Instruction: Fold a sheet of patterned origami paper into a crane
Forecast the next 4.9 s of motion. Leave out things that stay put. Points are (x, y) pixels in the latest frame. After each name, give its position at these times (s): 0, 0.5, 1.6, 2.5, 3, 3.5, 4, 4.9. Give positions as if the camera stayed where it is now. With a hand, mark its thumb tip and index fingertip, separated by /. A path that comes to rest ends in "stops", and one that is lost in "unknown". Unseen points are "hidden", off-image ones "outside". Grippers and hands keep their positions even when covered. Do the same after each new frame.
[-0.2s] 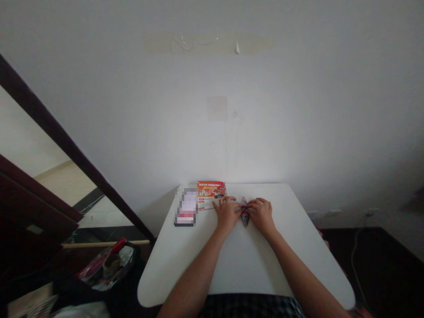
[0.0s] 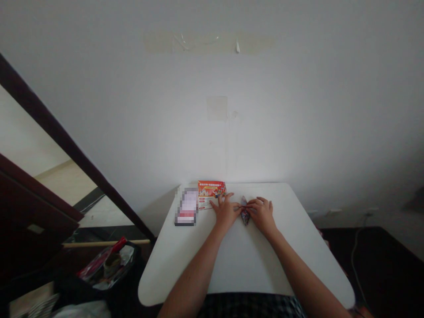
left hand: (242, 210)/(242, 208) (244, 213)/(243, 209) (245, 227)/(243, 209) (240, 213)/(241, 208) (238, 208)/(239, 205) (244, 208)/(243, 203) (244, 208)/(242, 206) (244, 217)/(241, 205)
right hand: (247, 209)/(244, 209) (246, 214)/(244, 209) (247, 227)/(247, 209) (251, 213)/(246, 210) (249, 213)/(246, 208) (250, 208)/(247, 206) (247, 210)/(246, 208) (246, 219)/(245, 208)

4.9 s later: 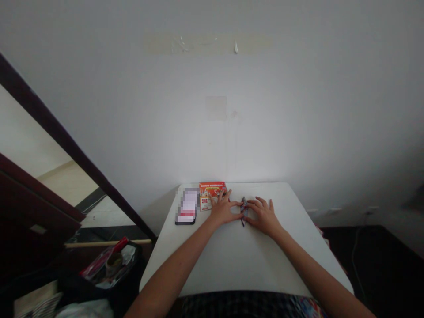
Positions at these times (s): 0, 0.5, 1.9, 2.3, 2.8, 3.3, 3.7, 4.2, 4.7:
right hand: (246, 218)/(245, 207) (245, 225)/(245, 207) (248, 212)/(245, 212) stops

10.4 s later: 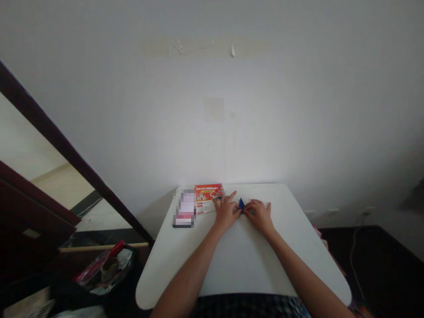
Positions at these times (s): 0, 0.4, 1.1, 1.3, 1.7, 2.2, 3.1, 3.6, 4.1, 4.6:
left hand: (240, 211)/(239, 211) (240, 211)/(238, 211) (240, 210)/(241, 209) (240, 210)/(242, 206) (241, 211)/(241, 202) (240, 210)/(241, 203) (240, 208)/(241, 205) (243, 212)/(244, 208) stops
right hand: (246, 210)/(244, 212) (246, 211)/(246, 207) (245, 211)/(244, 208) (245, 210)/(243, 205) (245, 210)/(242, 202) (246, 210)/(243, 203) (249, 206)/(250, 199) (248, 208)/(246, 205) stops

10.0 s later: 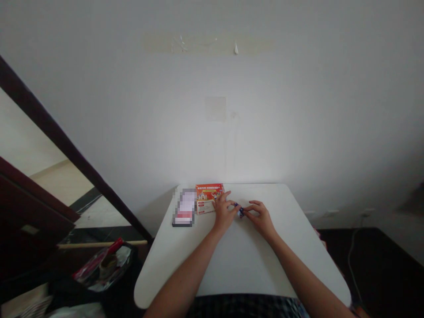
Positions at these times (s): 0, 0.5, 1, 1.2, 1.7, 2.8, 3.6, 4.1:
left hand: (239, 207)/(238, 206) (236, 203)/(237, 205) (242, 211)/(238, 206) (241, 210)/(239, 204) (241, 210)/(241, 207) (237, 215)/(241, 214) (242, 217)/(243, 214) (241, 216)/(242, 215)

